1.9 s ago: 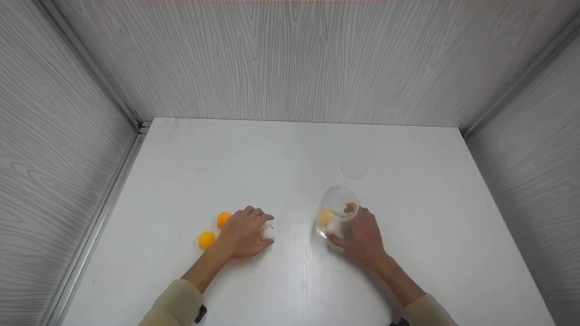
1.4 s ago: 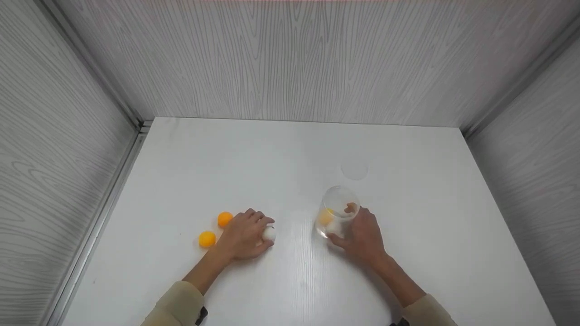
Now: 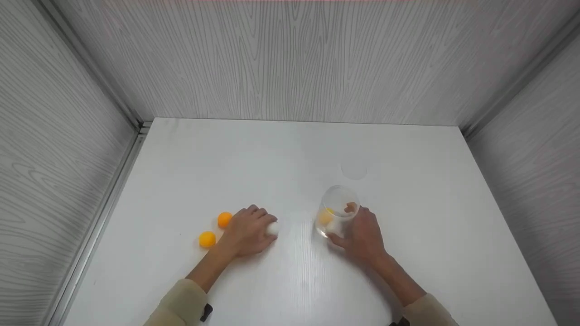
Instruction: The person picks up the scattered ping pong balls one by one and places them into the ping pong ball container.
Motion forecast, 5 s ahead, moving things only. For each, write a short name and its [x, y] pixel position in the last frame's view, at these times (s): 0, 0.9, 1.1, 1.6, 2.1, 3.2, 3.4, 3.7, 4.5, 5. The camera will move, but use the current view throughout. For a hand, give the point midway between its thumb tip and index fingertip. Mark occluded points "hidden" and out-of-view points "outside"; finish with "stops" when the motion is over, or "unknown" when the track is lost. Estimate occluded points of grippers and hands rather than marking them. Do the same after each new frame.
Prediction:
white ping pong ball: [272, 228] [289, 220] [296, 216] [315, 205] [329, 200] [345, 199] [345, 199] [345, 198] hidden hidden
left hand: [272, 223] [289, 216] [296, 211] [314, 201] [328, 196] [345, 196] [345, 195] [345, 195] [346, 194] [340, 194]

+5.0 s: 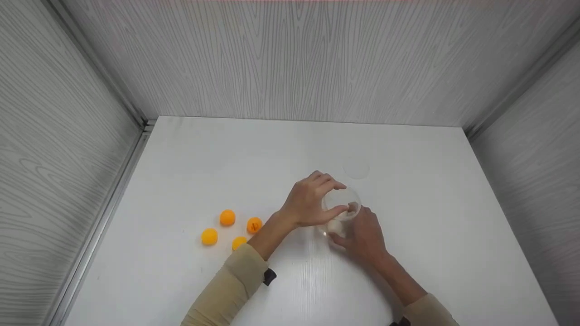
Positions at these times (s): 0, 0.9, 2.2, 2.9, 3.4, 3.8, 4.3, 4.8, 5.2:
left hand: [342, 193] [319, 195] [282, 202] [266, 208] [256, 213] [255, 215] [253, 218] stops

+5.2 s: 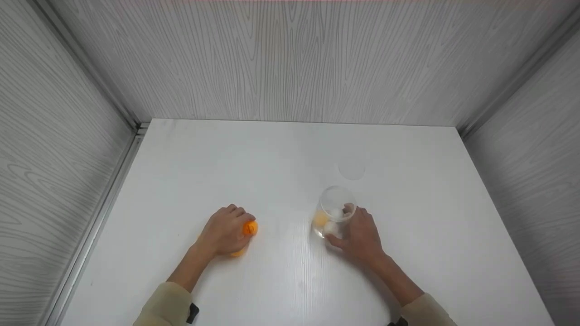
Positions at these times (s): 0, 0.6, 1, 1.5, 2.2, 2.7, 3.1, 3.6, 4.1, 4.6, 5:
orange ping pong ball with logo: [250, 227] [250, 228] [252, 225] [256, 222] [268, 220] [283, 215] [296, 211] [309, 204] [323, 199] [332, 196] [336, 196]
left hand: [248, 222] [249, 223] [250, 221] [255, 217] [266, 216] [282, 211] [294, 206] [308, 200] [320, 195] [329, 193] [334, 193]

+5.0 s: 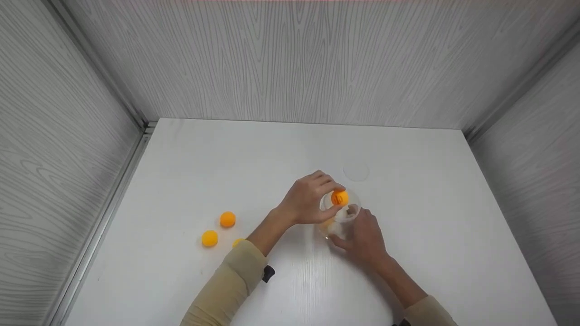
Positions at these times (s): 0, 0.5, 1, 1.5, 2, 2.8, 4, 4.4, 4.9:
orange ping pong ball with logo: [340, 197] [342, 196] [327, 222] stops
left hand: [338, 194] [341, 193] [341, 193] [337, 194] [330, 194] [308, 199] [272, 218] [260, 221] [249, 227]

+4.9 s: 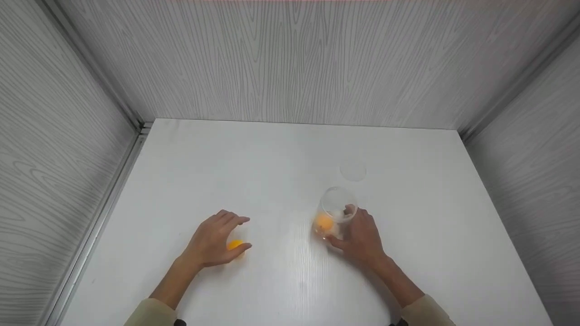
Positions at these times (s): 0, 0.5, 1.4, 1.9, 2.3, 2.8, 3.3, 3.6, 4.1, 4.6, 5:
yellow-orange ping pong ball: [237, 247] [237, 247] [237, 248] [237, 248] [238, 246] [242, 242] [252, 240] [259, 237] [269, 236] stops
left hand: [246, 228] [240, 235] [238, 240] [237, 242] [238, 241] [242, 237] [252, 234] [260, 232] [270, 230] unknown

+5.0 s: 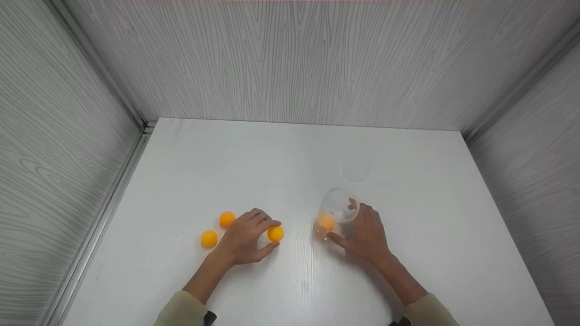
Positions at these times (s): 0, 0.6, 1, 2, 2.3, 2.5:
yellow-orange ping pong ball: [275, 233] [286, 228] [304, 224] [334, 211] [341, 205] [343, 201]
left hand: [275, 230] [286, 223] [303, 220] [334, 207] [340, 202] [342, 198]

